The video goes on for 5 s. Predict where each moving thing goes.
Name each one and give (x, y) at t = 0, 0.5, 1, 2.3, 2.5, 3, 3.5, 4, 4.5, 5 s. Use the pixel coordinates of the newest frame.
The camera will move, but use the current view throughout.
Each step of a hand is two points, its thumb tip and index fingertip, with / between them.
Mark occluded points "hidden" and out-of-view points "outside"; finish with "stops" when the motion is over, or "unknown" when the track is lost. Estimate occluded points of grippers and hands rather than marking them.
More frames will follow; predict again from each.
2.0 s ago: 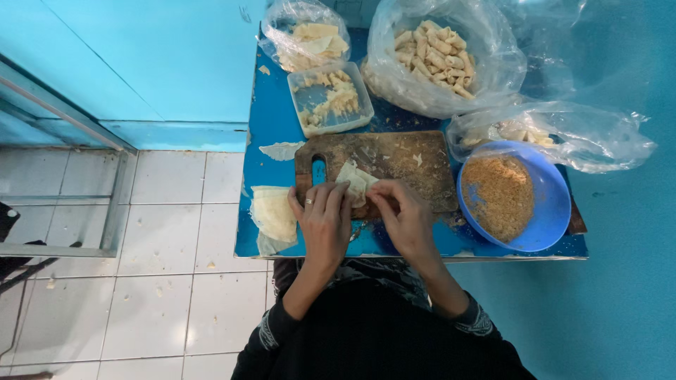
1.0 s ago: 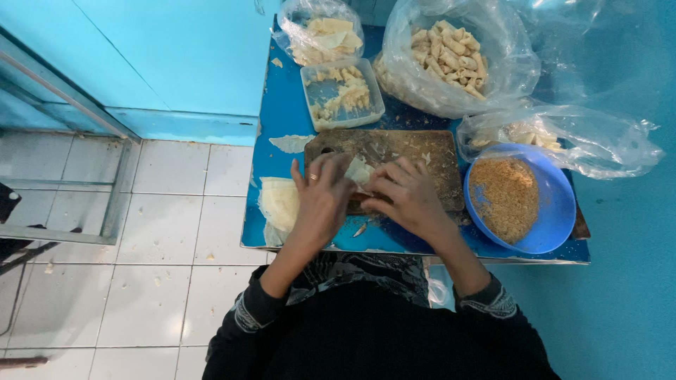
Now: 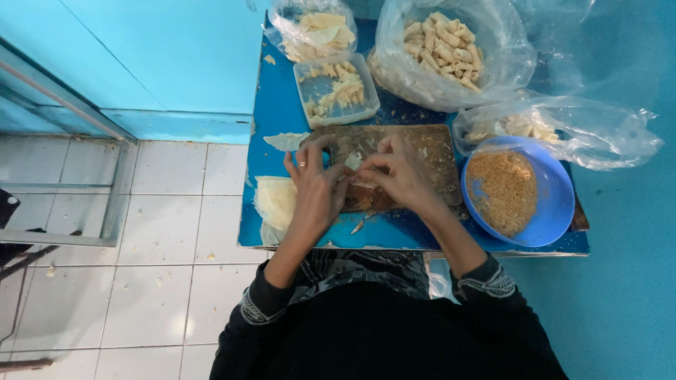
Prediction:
left hand: (348, 183)/(347, 177) (347, 179)/(346, 174) (345, 181)/(330, 163) (350, 170)/(348, 152) (352, 183)/(347, 157) (351, 180)/(350, 156) (338, 181)/(347, 156) (355, 175)/(357, 153) (350, 190)/(348, 179) (347, 172)/(347, 167)
right hand: (361, 179)/(365, 172) (361, 175)/(364, 170) (355, 152)/(363, 147) (494, 221)/(489, 191) (500, 224)/(495, 200) (472, 187)/(478, 170) (385, 171)/(385, 161) (373, 173)/(374, 167) (371, 192)/(365, 175) (362, 174)/(365, 169)

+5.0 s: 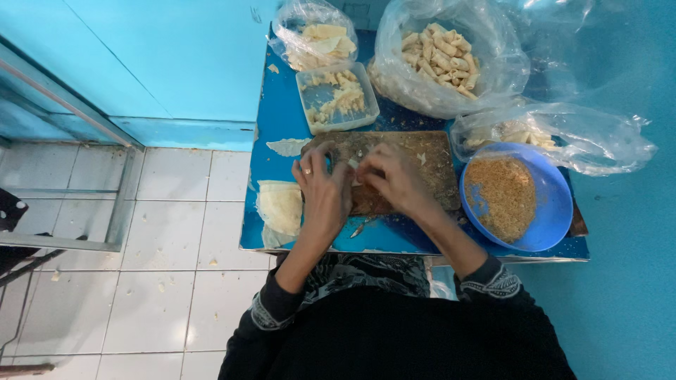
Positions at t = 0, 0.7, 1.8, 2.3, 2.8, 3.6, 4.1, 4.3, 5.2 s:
thin pale pastry wrapper: hidden hidden hidden hidden (347, 192) (314, 188) (353, 180) (353, 176) (359, 179)
stack of pale pastry wrappers: (280, 207) (280, 207) (280, 207) (280, 208) (341, 201) (295, 212) (280, 197) stops
left hand: (346, 176)/(347, 171) (348, 177)/(347, 174) (259, 208)/(250, 198) (268, 203)/(258, 200) (326, 204)/(315, 200) (286, 205)/(286, 202) (297, 199)/(286, 179) (352, 205)/(344, 185) (367, 205)/(353, 188)
right hand: (361, 178)/(364, 174) (361, 180)/(362, 173) (349, 167)/(353, 158) (456, 64)/(480, 29) (347, 200)/(348, 158) (324, 183)/(311, 169) (356, 180)/(356, 163) (356, 170)/(354, 155) (330, 135)/(341, 119)

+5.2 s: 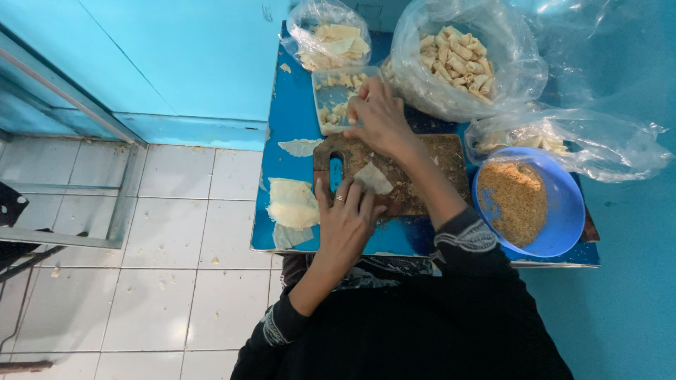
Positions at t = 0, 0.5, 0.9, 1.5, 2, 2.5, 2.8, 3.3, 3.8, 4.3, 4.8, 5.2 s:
left hand: (382, 208)/(368, 190) (379, 209)/(368, 187) (391, 214)/(377, 193) (371, 198)/(362, 190) (358, 194)/(356, 187) (362, 190)/(361, 183) (363, 187)/(366, 173) (371, 183)/(366, 181) (363, 182)/(365, 171) (366, 183)/(366, 178) (368, 188)/(369, 178) (371, 187)/(365, 181)
right hand: (345, 136)/(357, 121) (384, 193)/(373, 166) (504, 196)/(499, 178) (513, 221)/(520, 209) (390, 189)/(394, 178) (402, 191)/(397, 181) (400, 185)/(396, 176) (385, 188)/(384, 178) (381, 193)/(383, 183) (378, 184)/(382, 177) (377, 192)/(384, 184) (381, 190)/(383, 184)

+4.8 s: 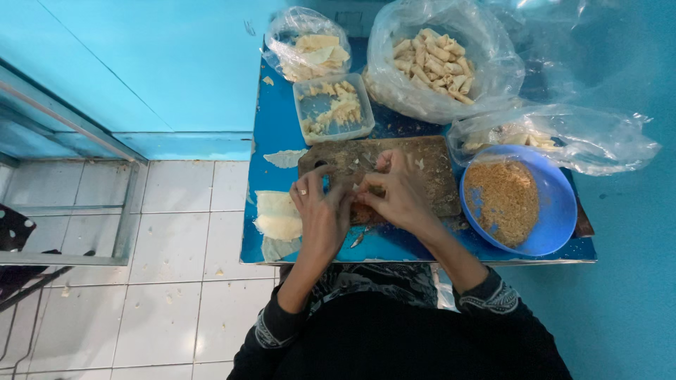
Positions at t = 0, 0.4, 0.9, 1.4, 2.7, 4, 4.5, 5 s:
stack of pale pastry wrappers: (278, 215) (278, 215) (278, 215) (278, 215) (280, 220) (272, 213) (280, 198) (293, 196)
thin pale pastry wrapper: hidden hidden hidden hidden (318, 218) (358, 195) (347, 193) (345, 203)
left hand: (348, 197)/(349, 187) (352, 195)/(346, 190) (325, 196)/(323, 175) (255, 218)/(249, 211) (271, 204)/(258, 191) (343, 195)/(323, 182) (273, 190)/(269, 188) (275, 196)/(273, 191)
right hand: (360, 200)/(366, 192) (362, 199)/(364, 192) (350, 177)/(355, 169) (347, 188)/(355, 177) (325, 199)/(320, 174) (367, 177)/(369, 152) (346, 212)/(346, 200) (342, 209)/(337, 185)

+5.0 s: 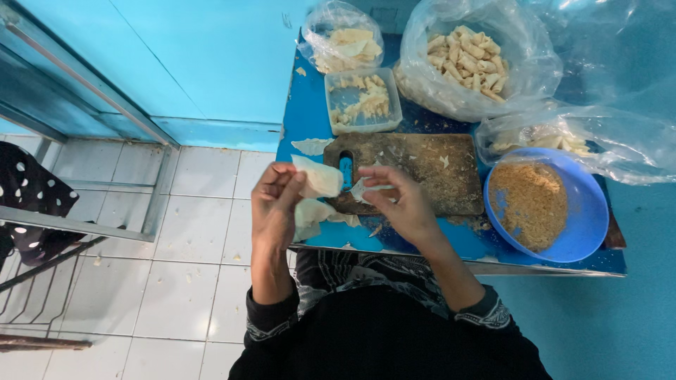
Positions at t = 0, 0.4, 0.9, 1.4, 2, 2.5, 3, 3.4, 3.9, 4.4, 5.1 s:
stack of pale pastry wrappers: (318, 177) (355, 202) (321, 193) (323, 195) (323, 198) (356, 200) (359, 201) (331, 205) (305, 196) stops
thin pale pastry wrapper: (368, 190) (379, 178) (375, 178) (382, 168) (385, 172) (382, 163) stops
thin pale pastry wrapper: hidden hidden hidden hidden hidden hidden hidden (383, 197) (363, 194) (390, 200) (373, 179)
thin pale pastry wrapper: hidden hidden hidden hidden hidden hidden hidden hidden hidden (347, 207) (368, 210)
left hand: (301, 177)/(299, 172) (344, 196)/(341, 190) (308, 190)/(302, 175) (308, 190)/(305, 176) (307, 192)/(306, 181) (347, 195)/(346, 186) (353, 198)/(356, 188) (318, 192)/(321, 180) (359, 197)/(356, 192) (332, 197)/(340, 193) (366, 204)/(365, 195)
right hand: (364, 195)/(361, 171) (368, 196)/(373, 158) (371, 204)/(363, 187) (397, 168)/(399, 137) (387, 195)/(391, 188) (355, 210)/(363, 188) (372, 204)/(374, 191) (401, 194)/(396, 188) (373, 204)/(373, 197) (420, 190)/(404, 184) (380, 183)/(381, 157)

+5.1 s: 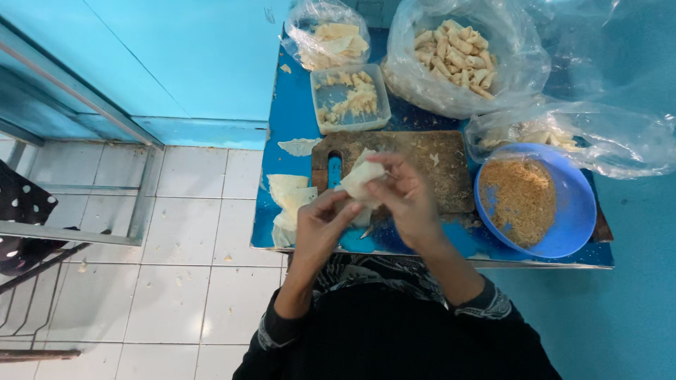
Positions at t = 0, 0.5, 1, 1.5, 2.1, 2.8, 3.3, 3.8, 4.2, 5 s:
thin pale pastry wrapper: (358, 213) (363, 210) (320, 190) (348, 202) (389, 211) (374, 182) (376, 175) stops
left hand: (356, 207)/(355, 198) (356, 207)/(347, 203) (320, 188)/(321, 180) (348, 201)/(341, 165) (375, 215)/(373, 203) (358, 202)/(357, 197) (366, 204)/(369, 184) (365, 204)/(368, 185) (367, 206)/(369, 183) (367, 201)/(379, 183)
right hand: (369, 187)/(370, 160) (372, 198)/(370, 160) (374, 176)/(374, 154) (365, 201)/(358, 172) (386, 210)/(373, 180) (373, 175)/(368, 141) (336, 137)/(329, 121) (353, 138)/(352, 122) (393, 181)/(360, 160) (521, 217)/(512, 173)

